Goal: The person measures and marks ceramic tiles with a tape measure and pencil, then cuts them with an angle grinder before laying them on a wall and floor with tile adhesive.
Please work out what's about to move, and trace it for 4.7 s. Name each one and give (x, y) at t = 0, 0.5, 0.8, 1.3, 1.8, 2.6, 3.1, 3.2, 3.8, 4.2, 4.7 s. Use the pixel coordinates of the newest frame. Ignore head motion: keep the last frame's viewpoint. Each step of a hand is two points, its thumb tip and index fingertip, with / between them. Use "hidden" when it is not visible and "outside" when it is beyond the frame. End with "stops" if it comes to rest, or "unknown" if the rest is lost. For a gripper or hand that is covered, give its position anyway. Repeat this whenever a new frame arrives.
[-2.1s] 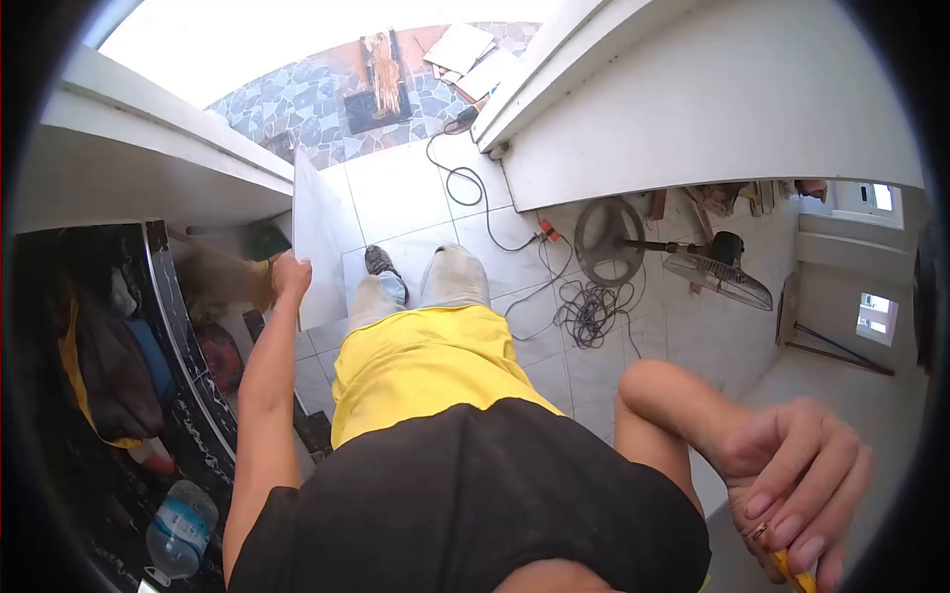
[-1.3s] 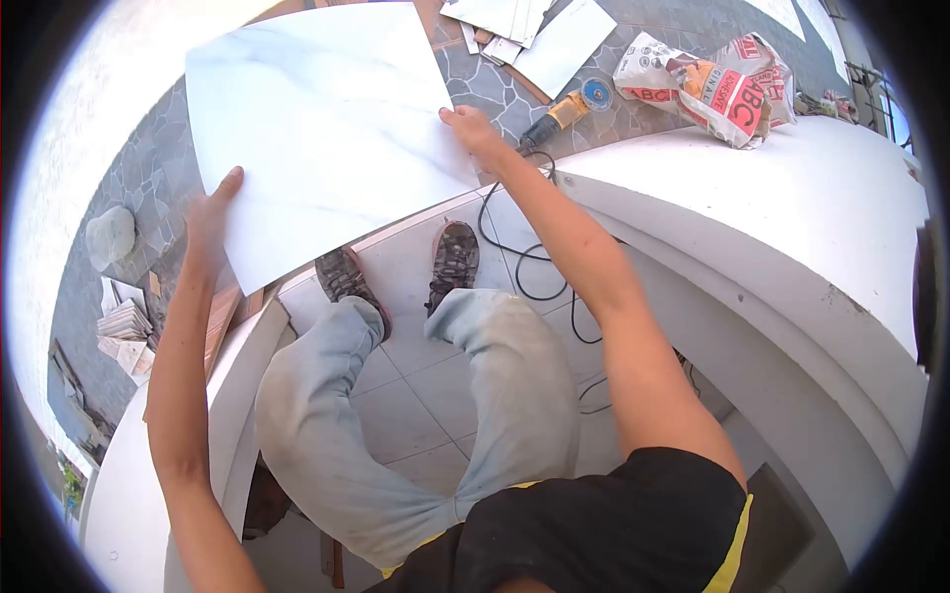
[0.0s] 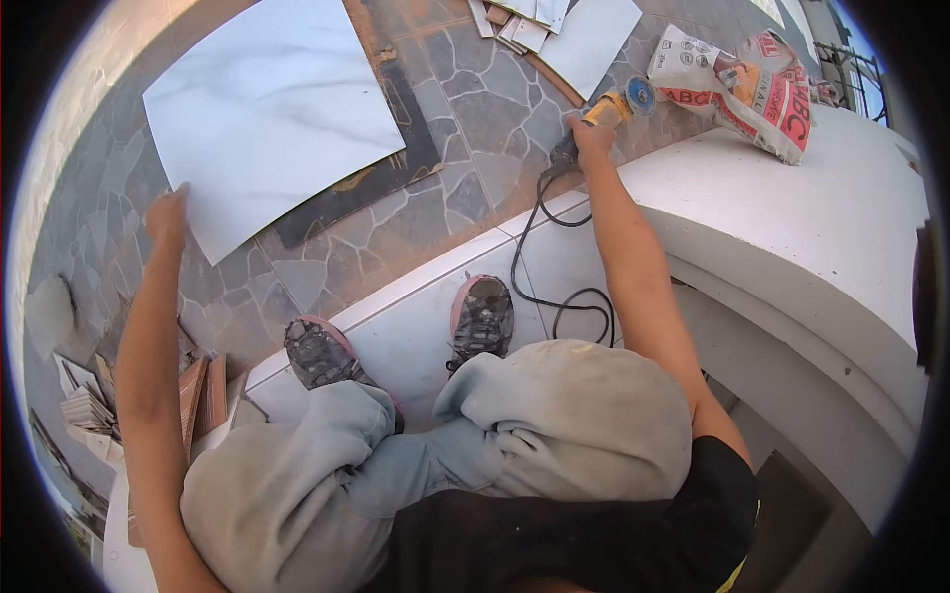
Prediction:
large white marble-pattern tile: (272, 122) (275, 117) (268, 110) (232, 80) stops
yellow corded angle grinder: (603, 116) (631, 72) (508, 74) (445, 45) (384, 29) (318, 43) stops
left hand: (184, 182)/(178, 201) (329, 184)/(332, 142) (327, 179)/(338, 136) (406, 117)/(417, 126) (353, 86)/(356, 101) (327, 25)/(326, 46) (315, 35)/(326, 35) stops
right hand: (572, 120)/(591, 132) (616, 82)/(604, 78) (498, 114)/(493, 113) (413, 73)/(416, 73) (353, 53)/(366, 52) (296, 76)/(319, 74) (294, 73)/(317, 72) (295, 74)/(317, 70) stops

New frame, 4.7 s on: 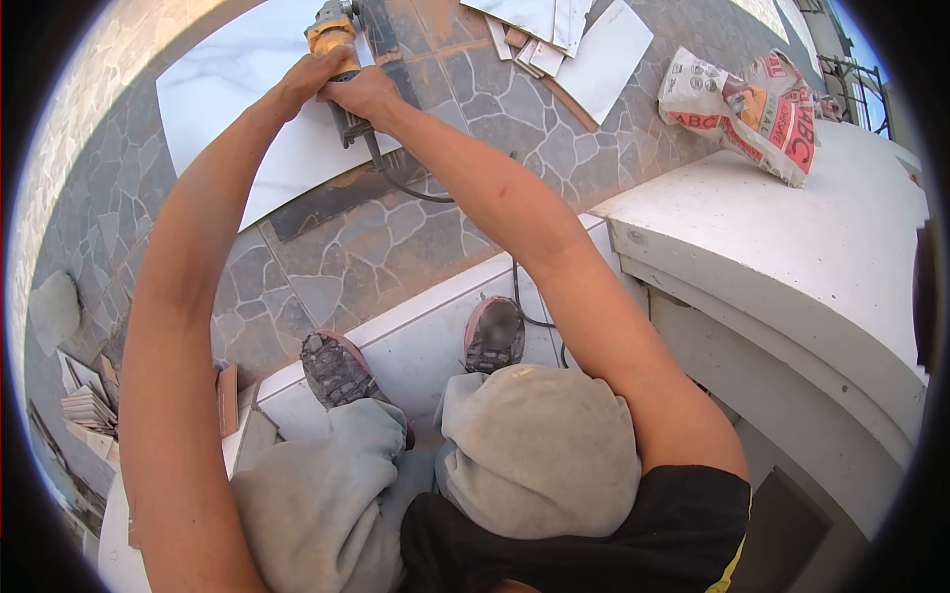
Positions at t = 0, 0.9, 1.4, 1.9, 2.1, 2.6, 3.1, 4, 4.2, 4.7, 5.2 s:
yellow corded angle grinder: (338, 65) (342, 73) (343, 72) (344, 78) (344, 78) (345, 82) (347, 85) (350, 94) (350, 95) (353, 102) (353, 105)
left hand: (341, 54)/(350, 58) (349, 58)/(351, 70) (351, 58)/(348, 75) (352, 64)/(350, 77) (354, 65)/(350, 78) (358, 67)/(352, 84) (363, 70)/(353, 89) (359, 80)/(355, 95) (359, 81)/(357, 96) (367, 85)/(359, 106) (367, 89)/(358, 110)
right hand: (318, 98)/(345, 91) (322, 108)/(346, 99) (323, 107)/(346, 101) (323, 111)/(348, 102) (322, 113)/(348, 102) (328, 116)/(350, 109) (327, 121)/(353, 109) (332, 132)/(355, 126) (333, 134)/(355, 128) (334, 140)/(357, 133) (336, 145)/(360, 138)

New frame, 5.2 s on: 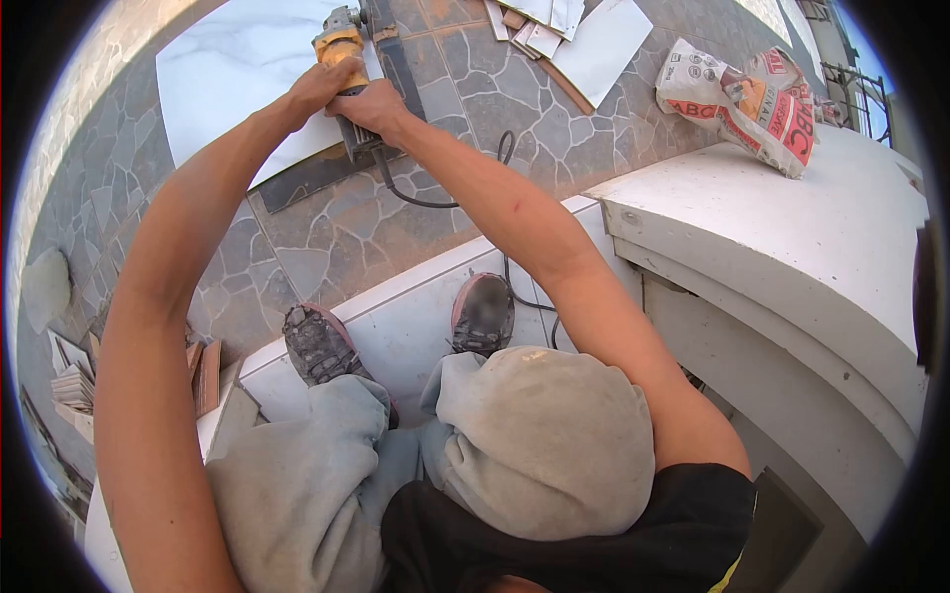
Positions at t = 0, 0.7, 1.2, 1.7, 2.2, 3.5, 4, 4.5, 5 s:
yellow corded angle grinder: (347, 76) (349, 82) (351, 89) (345, 68) (350, 82) (350, 86) (350, 90) (352, 95) (353, 97)
left hand: (361, 59)/(352, 82) (362, 67)/(352, 92) (364, 76)/(357, 93) (354, 47)/(350, 68) (355, 67)/(355, 81) (355, 73)/(358, 83) (360, 76)/(356, 93) (361, 78)/(353, 101) (364, 81)/(353, 106)
right hand: (327, 113)/(352, 109) (332, 121)/(354, 115) (334, 127)/(357, 122) (324, 98)/(349, 92) (329, 118)/(355, 111) (328, 125)/(354, 119) (331, 130)/(357, 125) (333, 135)/(357, 128) (334, 137)/(358, 131)

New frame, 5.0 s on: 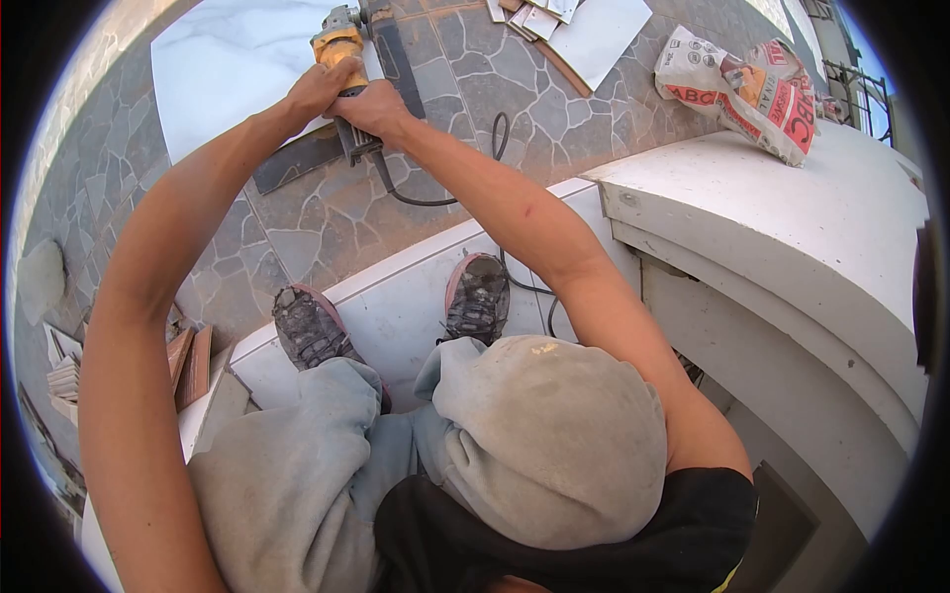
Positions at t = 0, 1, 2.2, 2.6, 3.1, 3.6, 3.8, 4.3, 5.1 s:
yellow corded angle grinder: (346, 76) (348, 83) (355, 89) (361, 97) (354, 82) (346, 78) (346, 79) (346, 82) (348, 88)
left hand: (357, 59)/(346, 85) (360, 67)/(352, 91) (362, 92)/(349, 95) (279, 145)/(258, 88) (276, 156)/(253, 82) (276, 155)/(254, 83) unknown
right hand: (326, 115)/(351, 110) (329, 123)/(354, 120) (333, 130)/(360, 116) (346, 132)/(379, 110) (334, 113)/(362, 105) (326, 107)/(357, 99) unknown

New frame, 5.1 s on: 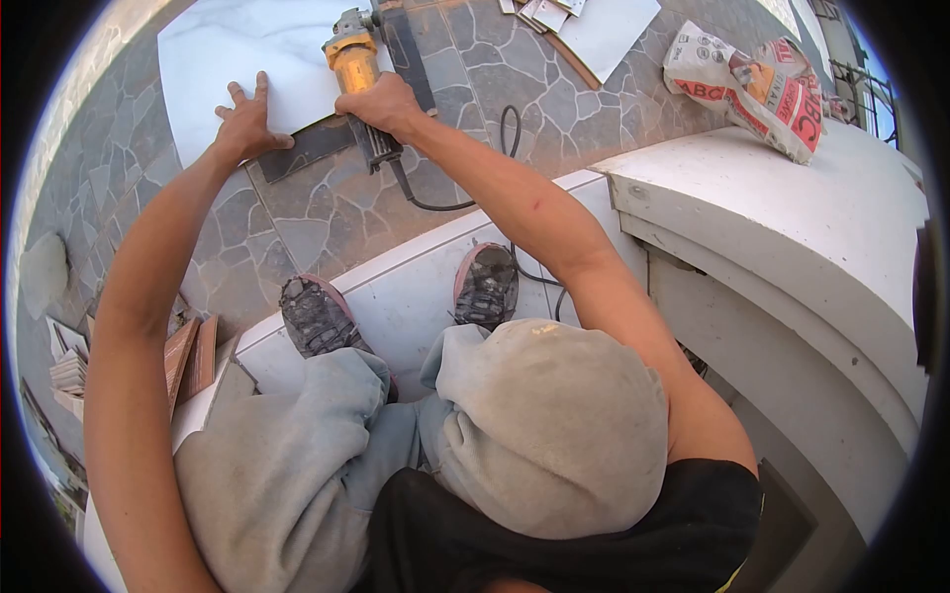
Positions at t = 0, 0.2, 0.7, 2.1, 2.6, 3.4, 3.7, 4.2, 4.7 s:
yellow corded angle grinder: (358, 77) (358, 78) (358, 78) (360, 85) (362, 89) (366, 97) stops
right hand: (339, 107)/(370, 99) (342, 109)/(371, 101) (342, 108)/(372, 99) (343, 118)/(372, 111) (345, 121)/(374, 113) (350, 132)/(379, 119) stops

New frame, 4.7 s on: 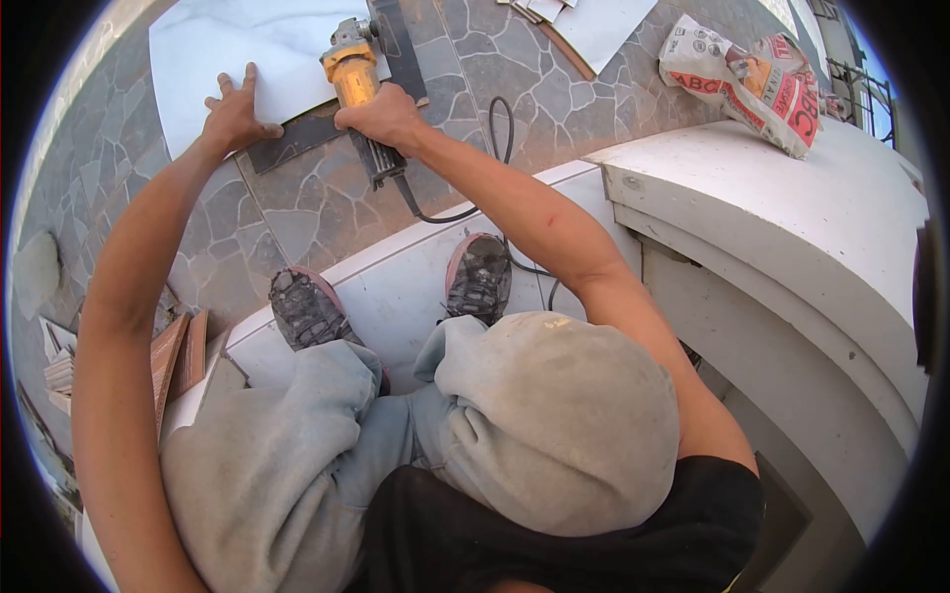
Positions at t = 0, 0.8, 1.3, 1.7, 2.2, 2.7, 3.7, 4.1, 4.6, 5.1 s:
yellow corded angle grinder: (356, 87) (359, 93) (360, 96) (361, 99) (360, 100) (360, 102) (362, 107) stops

